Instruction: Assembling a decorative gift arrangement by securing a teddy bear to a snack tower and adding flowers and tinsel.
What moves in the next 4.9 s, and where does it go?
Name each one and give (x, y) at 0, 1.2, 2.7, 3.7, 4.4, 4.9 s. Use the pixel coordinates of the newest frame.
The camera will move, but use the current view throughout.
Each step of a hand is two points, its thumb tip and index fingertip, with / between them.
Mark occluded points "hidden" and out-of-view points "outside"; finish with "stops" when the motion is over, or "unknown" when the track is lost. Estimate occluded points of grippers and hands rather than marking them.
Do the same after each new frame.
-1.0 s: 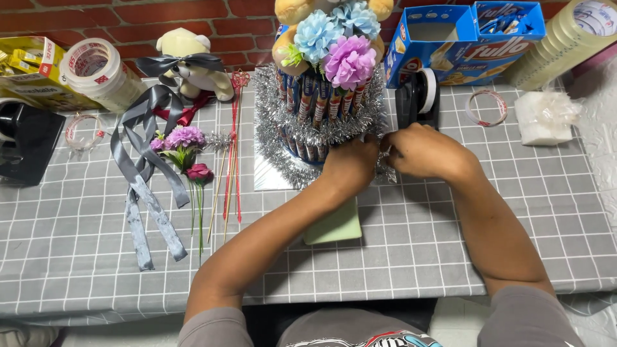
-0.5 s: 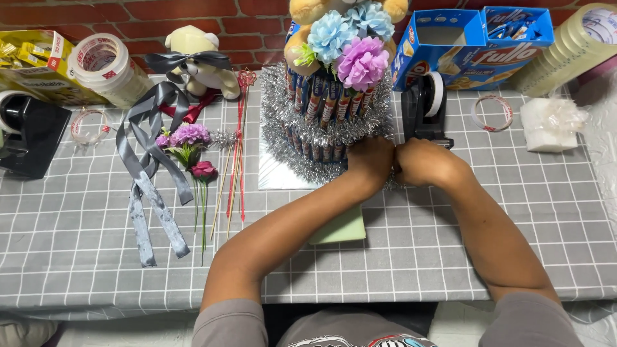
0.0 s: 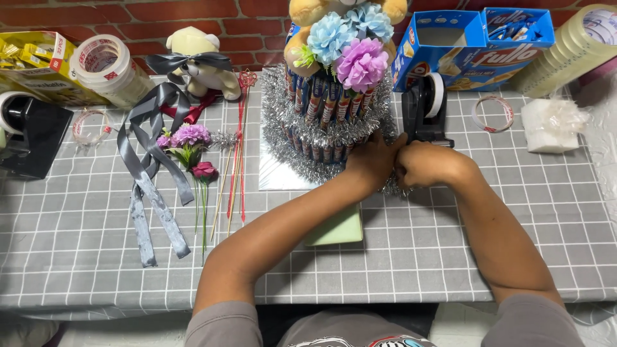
left hand: (388, 157)/(400, 143) (373, 159)/(375, 160) (371, 156)/(376, 157) (352, 182)/(353, 190) (268, 119)/(262, 109) (290, 140)/(269, 98)
right hand: (404, 184)/(408, 182) (389, 133)/(387, 128) (392, 143)/(383, 118) (397, 115)/(394, 109) (375, 125)/(380, 105) (377, 135)/(377, 88)

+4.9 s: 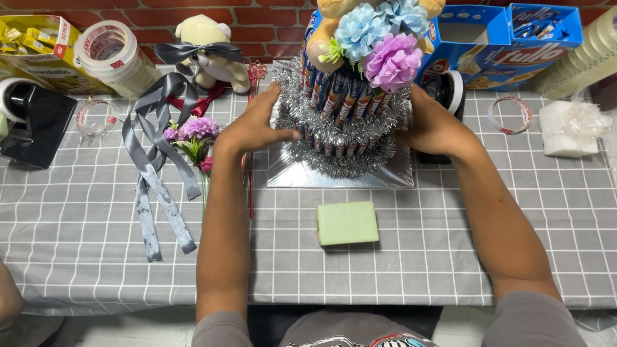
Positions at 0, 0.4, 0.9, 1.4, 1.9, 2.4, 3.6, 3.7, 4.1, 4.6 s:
left hand: (301, 136)/(280, 91) (314, 163)/(287, 108) (306, 175)/(303, 157) (302, 169)/(298, 171) (287, 120)/(289, 117) (291, 134)/(288, 137) (282, 103)/(282, 89) (287, 108)/(289, 101) (288, 111)/(290, 106) (288, 115)/(291, 111)
right hand: (392, 133)/(394, 84) (367, 153)/(390, 118) (391, 154)/(386, 156) (409, 98)/(407, 68) (432, 63)/(405, 74) (390, 143)/(395, 134) (409, 116)/(402, 108) (404, 119)/(398, 118) (399, 117)/(392, 117) (402, 112)/(395, 116)

